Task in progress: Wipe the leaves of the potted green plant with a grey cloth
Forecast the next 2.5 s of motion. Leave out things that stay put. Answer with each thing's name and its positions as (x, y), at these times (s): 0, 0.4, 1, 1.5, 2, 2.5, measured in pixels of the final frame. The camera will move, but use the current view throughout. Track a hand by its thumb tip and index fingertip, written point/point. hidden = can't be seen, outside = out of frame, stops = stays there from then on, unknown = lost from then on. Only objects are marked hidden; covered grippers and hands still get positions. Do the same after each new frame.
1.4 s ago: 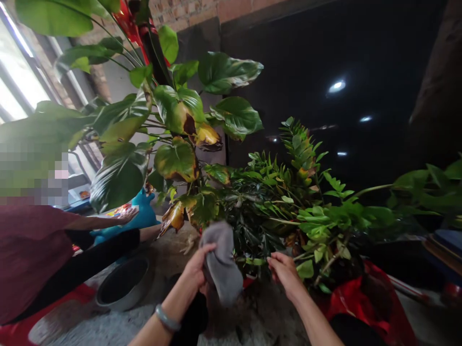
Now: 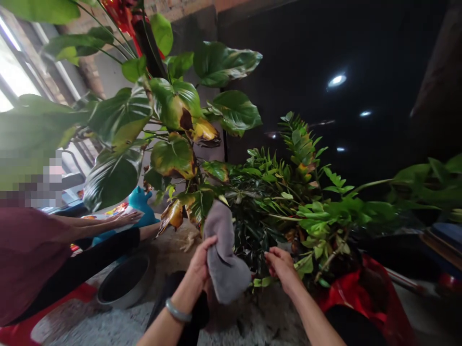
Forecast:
grey cloth with yellow underside: hidden (225, 251) (239, 238) (243, 290) (251, 282) (268, 280)
right hand: (264, 252)/(267, 259) (267, 248)/(268, 255) (267, 260)/(269, 266) (269, 251)/(267, 258) (250, 292)/(257, 273) (268, 286)/(273, 278)

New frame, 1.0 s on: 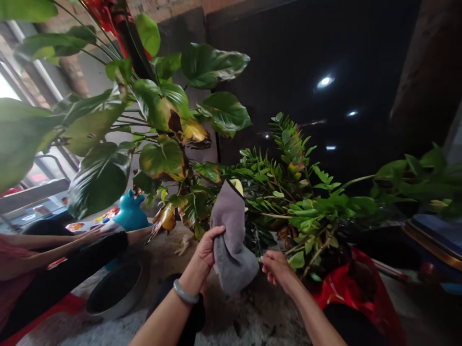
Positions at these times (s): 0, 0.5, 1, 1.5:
grey cloth with yellow underside: (232, 238) (237, 290) (244, 282) (261, 278)
left hand: (225, 230)/(229, 226) (235, 278)/(231, 272) (233, 266)/(237, 264) (250, 272)/(257, 274)
right hand: (260, 259)/(262, 264) (262, 250)/(260, 256) (243, 291)/(251, 272) (261, 284)/(267, 276)

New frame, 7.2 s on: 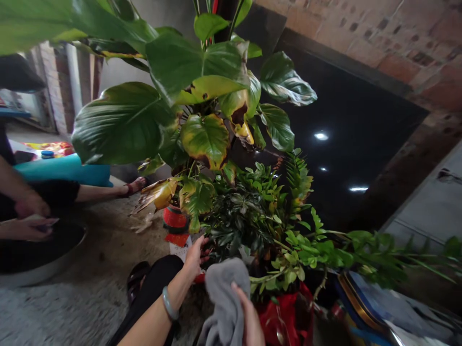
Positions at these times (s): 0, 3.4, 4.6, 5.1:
grey cloth with yellow underside: (226, 302) (272, 246) (244, 302) (218, 315)
left hand: (203, 236)/(209, 239) (212, 235)/(210, 238) (221, 241)/(212, 242) (216, 243)/(209, 243)
right hand: (238, 289)/(238, 279) (272, 246)/(268, 241) (256, 280)/(253, 281) (231, 287)/(225, 290)

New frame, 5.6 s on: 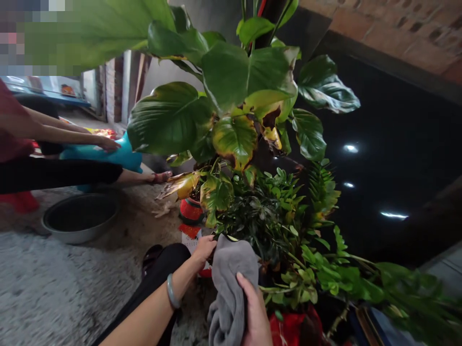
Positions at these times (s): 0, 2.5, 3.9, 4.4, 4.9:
grey cloth with yellow underside: (232, 288) (230, 275) (221, 262) (235, 273) (232, 279)
left hand: (224, 244)/(220, 244) (232, 269)/(227, 265) (230, 262)/(224, 236) (246, 264)/(244, 246) (242, 269)/(247, 252)
right hand: (242, 267)/(240, 265) (227, 271)/(231, 263) (279, 256)/(271, 262) (258, 265)/(259, 277) (259, 269)/(260, 278)

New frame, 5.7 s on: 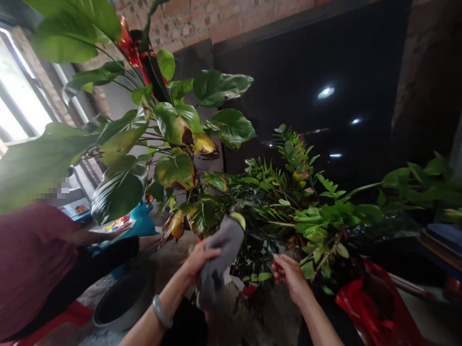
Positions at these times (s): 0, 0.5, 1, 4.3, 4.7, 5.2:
grey cloth with yellow underside: (219, 255) (212, 259) (217, 253) (211, 281) (211, 282) (213, 288)
left hand: (219, 256)/(222, 243) (215, 251)/(214, 244) (219, 250)/(217, 240) (200, 290)/(214, 269) (200, 287)/(213, 266) (203, 279)/(214, 263)
right hand: (271, 254)/(277, 266) (270, 254)/(276, 265) (272, 254)/(278, 264) (246, 243)/(229, 243) unknown

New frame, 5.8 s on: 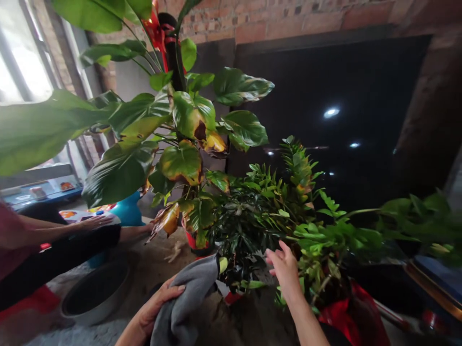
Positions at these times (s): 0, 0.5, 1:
grey cloth with yellow underside: (186, 298) (197, 269) (218, 242)
left hand: (186, 284)/(198, 264) (193, 260)/(201, 237) (217, 239)/(221, 224)
right hand: (266, 245)/(276, 242) (263, 246)/(262, 258) (257, 263)/(256, 271)

